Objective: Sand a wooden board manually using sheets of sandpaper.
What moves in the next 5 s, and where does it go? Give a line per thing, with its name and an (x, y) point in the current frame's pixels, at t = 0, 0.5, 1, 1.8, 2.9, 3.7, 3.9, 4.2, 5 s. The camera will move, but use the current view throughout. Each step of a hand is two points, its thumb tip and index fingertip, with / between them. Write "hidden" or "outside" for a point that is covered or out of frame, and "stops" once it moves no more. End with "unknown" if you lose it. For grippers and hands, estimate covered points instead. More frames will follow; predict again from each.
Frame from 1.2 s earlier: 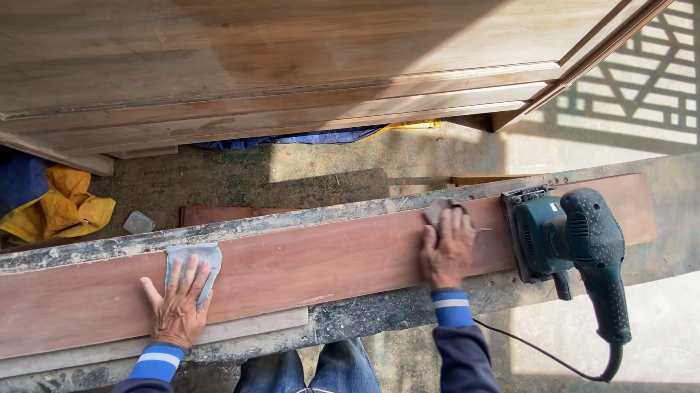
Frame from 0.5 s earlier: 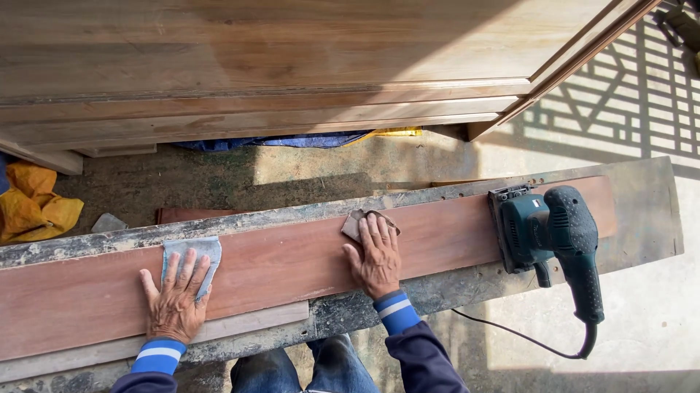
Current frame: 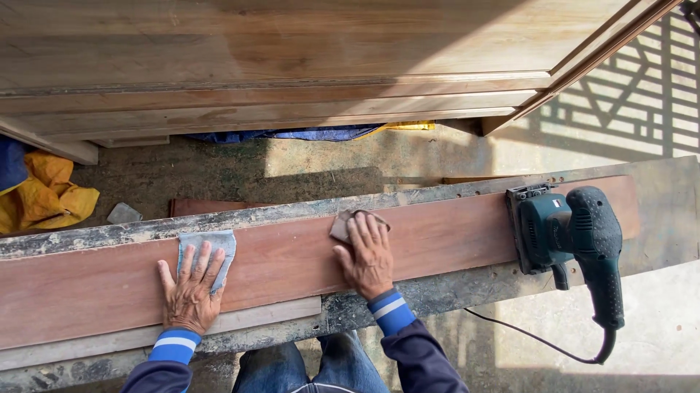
light blue sandpaper sheet: (207, 257) (209, 255) (211, 254) (436, 215) (137, 252) outside outside outside outside
folded brown sandpaper: (357, 227) (353, 233) (314, 245) (492, 236) (479, 237) (261, 199) (89, 224) (7, 245) outside
left hand: (224, 281)/(223, 251) (225, 284)/(224, 250) (226, 283)/(225, 248) (426, 241)/(446, 215) (187, 262)/(168, 237) outside outside outside outside
right hand: (351, 240)/(368, 214) (349, 245)/(362, 220) (308, 263)/(317, 234) (477, 248)/(495, 234) (454, 245)/(477, 234) (241, 209)/(253, 187) (89, 246)/(94, 216) (10, 267)/(12, 234) outside

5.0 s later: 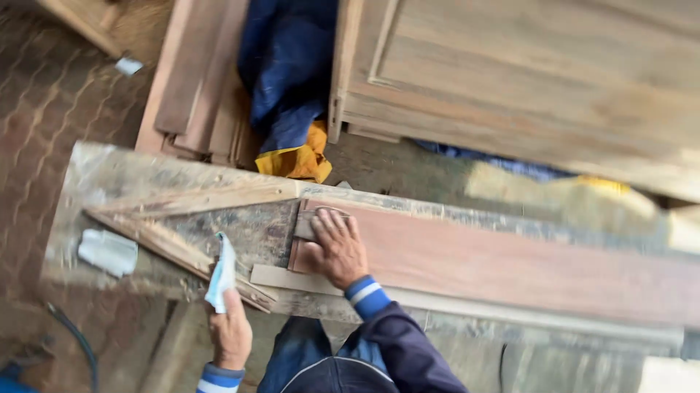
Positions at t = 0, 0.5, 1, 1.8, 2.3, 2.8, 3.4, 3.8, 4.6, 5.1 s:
light blue sandpaper sheet: (222, 273) (261, 243) (262, 228) (400, 231) (371, 225) (530, 242) (333, 239) (401, 268) (334, 283) (273, 297)
folded brown sandpaper: (317, 224) (464, 226) (504, 243) (546, 283) (561, 285) (579, 282) (579, 285) (522, 280) (426, 299) (288, 320)
left hand: (230, 292)/(228, 279) (256, 261)/(258, 245) (265, 247)/(262, 230) (423, 258)/(415, 226) (390, 248)/(387, 219) (525, 266)/(537, 234) (363, 261)/(352, 234) (401, 296)/(413, 264) unknown
right hand: (315, 245)/(324, 216) (445, 235)/(470, 221) (476, 248)/(496, 234) (526, 290)/(546, 279) (547, 295)/(565, 283) (561, 294)/(582, 282) (558, 293)/(580, 283) (498, 294)/(524, 277) (422, 314)/(416, 294) (314, 344)/(312, 322)

